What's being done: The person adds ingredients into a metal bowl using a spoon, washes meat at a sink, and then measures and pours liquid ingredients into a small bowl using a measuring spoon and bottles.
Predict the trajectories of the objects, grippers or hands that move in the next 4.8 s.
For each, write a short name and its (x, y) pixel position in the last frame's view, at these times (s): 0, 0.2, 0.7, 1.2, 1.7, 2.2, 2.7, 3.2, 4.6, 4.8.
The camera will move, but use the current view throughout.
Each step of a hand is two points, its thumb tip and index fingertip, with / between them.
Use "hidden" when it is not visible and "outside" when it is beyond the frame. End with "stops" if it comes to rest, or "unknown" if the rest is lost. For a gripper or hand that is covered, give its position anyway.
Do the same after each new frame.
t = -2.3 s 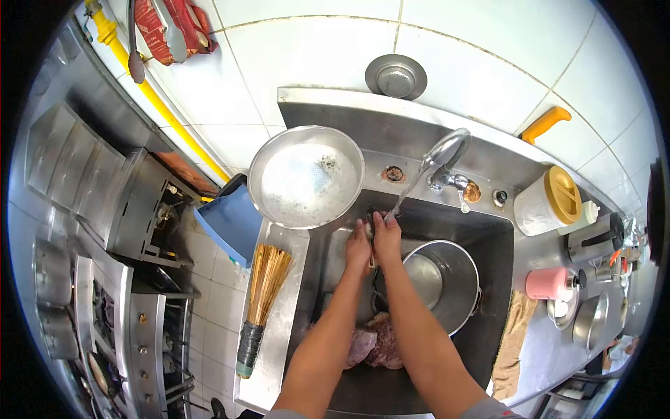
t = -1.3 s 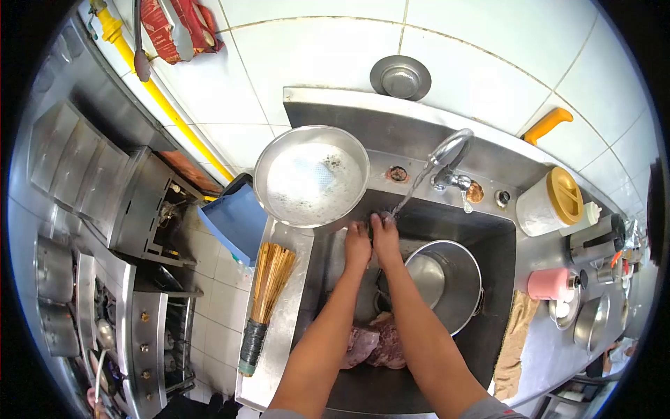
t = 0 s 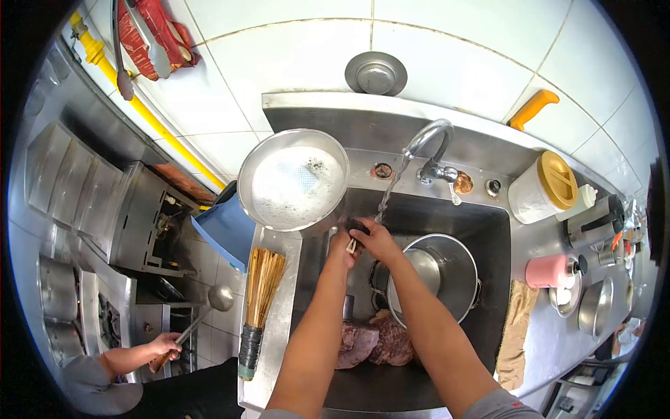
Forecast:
cream plastic measuring spoon: (353, 245) (359, 240) (363, 241) (366, 241) (363, 238) (360, 238) (354, 241) (353, 243) (346, 255) (350, 259)
dark scouring pad: (356, 227) (367, 217) (358, 220) (371, 214) (371, 209) (367, 213) (365, 221) (364, 224) (355, 251) (358, 255)
left hand: (345, 218)/(357, 227) (340, 220)/(363, 223) (345, 216)/(356, 214) (355, 228)/(358, 219) (354, 234)/(359, 225) (347, 240)/(355, 233) (342, 234)/(350, 229) (357, 228)/(354, 225) (346, 216)/(354, 240) (350, 221)/(356, 247)
right hand: (351, 229)/(352, 218) (361, 216)/(369, 212) (357, 221)/(362, 220) (370, 207)/(371, 211) (370, 208)/(368, 213) (368, 211)/(364, 215) (364, 214)/(361, 218) (364, 222)/(362, 225) (355, 257)/(349, 241) (358, 265)/(353, 252)

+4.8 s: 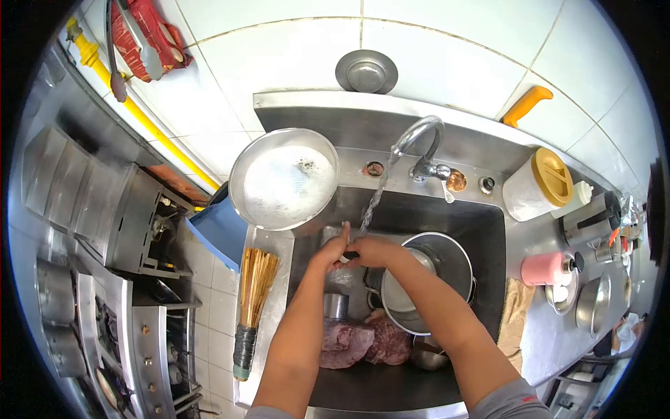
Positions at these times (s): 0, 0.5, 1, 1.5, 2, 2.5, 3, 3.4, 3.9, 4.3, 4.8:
cream plastic measuring spoon: (343, 259) (339, 255) (339, 245) (338, 234) (350, 245) (348, 244) (343, 246) (346, 248) (343, 239) (350, 233) (360, 224)
dark scouring pad: (352, 255) (346, 250) (347, 245) (353, 224) (361, 222) (358, 217) (358, 225) (357, 218) (350, 210) (254, 196) (254, 196)
left hand: (343, 220)/(350, 246) (336, 225)/(344, 242) (337, 227)/(342, 238) (327, 223)/(333, 224) (342, 229)/(345, 230) (337, 232)/(343, 234) (351, 239)/(329, 219) (352, 252)/(321, 227) (344, 242)/(342, 243) (358, 222)/(363, 220) (354, 209)/(367, 211)
right hand: (351, 264)/(346, 251) (343, 258)/(343, 243) (341, 259)/(345, 241) (353, 222)/(351, 227) (352, 220)/(357, 215) (352, 214)/(355, 212) (345, 229)/(350, 216) (350, 220)/(354, 220) (341, 211)/(354, 202) (303, 186)/(308, 171) (355, 223)/(350, 224)

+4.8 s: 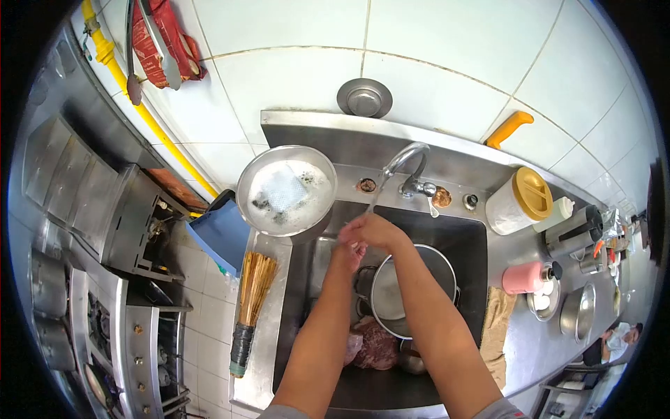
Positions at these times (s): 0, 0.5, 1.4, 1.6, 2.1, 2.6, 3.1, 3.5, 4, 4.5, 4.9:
cream plastic measuring spoon: (352, 235) (362, 226) (359, 227) (365, 244) (460, 313) (435, 300) (438, 302) (341, 372) outside outside outside
curved chrome faucet spout: (414, 150) (414, 150) (414, 150) (414, 150) (402, 147) (432, 160) (440, 178) (440, 178) hidden hidden hidden
left hand: (347, 221)/(359, 223) (352, 215)/(363, 223) (347, 212)/(358, 211) (357, 201)/(365, 205) (372, 190)/(371, 188) (421, 167)/(409, 158) (411, 280)/(411, 260) (294, 400)/(295, 387) outside outside outside
right hand: (348, 234)/(344, 234) (365, 236)/(367, 228) (377, 240)/(379, 234) (387, 257)/(391, 250) (453, 321)/(452, 319) (430, 308)/(426, 303) (434, 310)/(428, 310) (358, 379)/(349, 380) outside outside outside

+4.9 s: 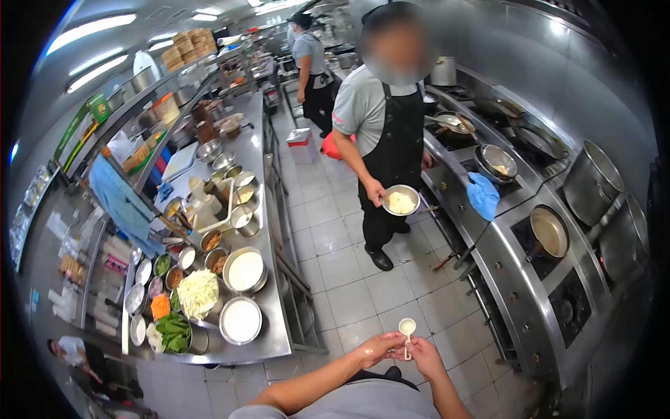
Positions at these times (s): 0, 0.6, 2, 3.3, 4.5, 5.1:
cream plastic measuring spoon: (407, 331) (323, 292) (226, 213) (237, 155) (227, 150) (226, 151)
squeeze bottle of dark sauce: hidden (200, 206) (211, 203) (238, 123) (231, 129) (228, 129)
left hand: (403, 336)/(411, 338) (323, 301)/(327, 298) (233, 209)/(231, 212) (241, 154)/(239, 158) (228, 151)/(227, 154) (228, 151)/(226, 155)
right hand: (409, 342)/(406, 343) (355, 295)/(350, 294) (221, 201)/(205, 199) (242, 133)/(239, 129) (239, 137)/(233, 142) (236, 136)/(231, 142)

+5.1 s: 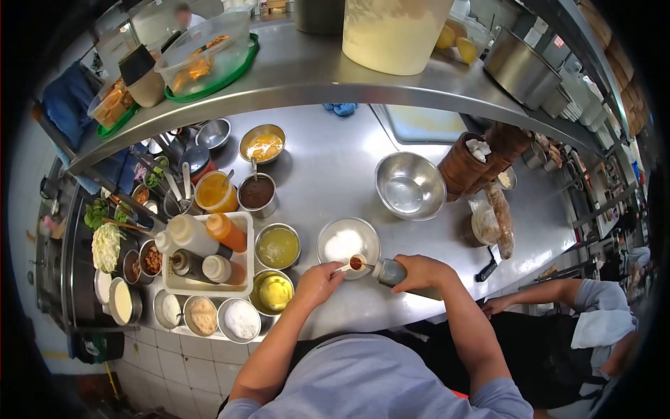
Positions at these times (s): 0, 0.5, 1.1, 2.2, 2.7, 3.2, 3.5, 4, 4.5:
cream plastic measuring spoon: (354, 264) (351, 264) (350, 262) (350, 258) (348, 255) (342, 242) (342, 234) (353, 256) (354, 259)
left hand: (343, 272)/(342, 264) (341, 271)/(340, 263) (340, 269)/(340, 261) (340, 266)/(339, 259) (338, 263)/(335, 256) (331, 250)/(329, 245) (329, 247)/(332, 239) (342, 266)/(340, 257) (343, 269)/(341, 261)

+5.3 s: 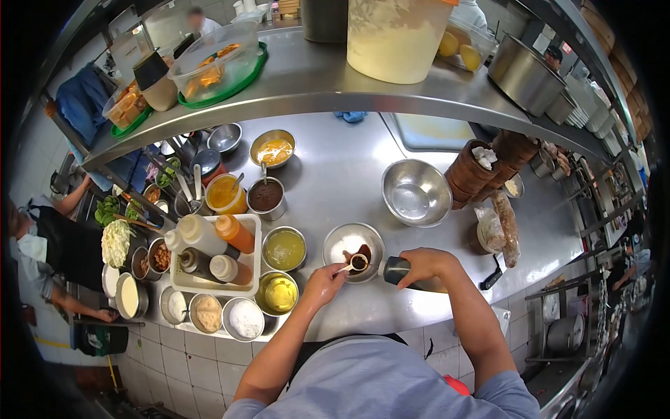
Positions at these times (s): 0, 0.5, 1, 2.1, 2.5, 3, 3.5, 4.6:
cream plastic measuring spoon: (356, 264) (355, 264) (355, 265) (357, 233) (353, 252) (341, 299) (309, 333) hidden
squeeze bottle of dark sauce: (410, 275) (410, 275) hidden (415, 277) (420, 285) (409, 294) (172, 300) (163, 283)
left hand: (345, 272)/(343, 265) (345, 272)/(344, 266) (344, 273)/(344, 267) (337, 250)/(346, 237) (344, 267)/(341, 259) (330, 313)/(333, 304) (299, 344)/(304, 335) (305, 348)/(310, 338)

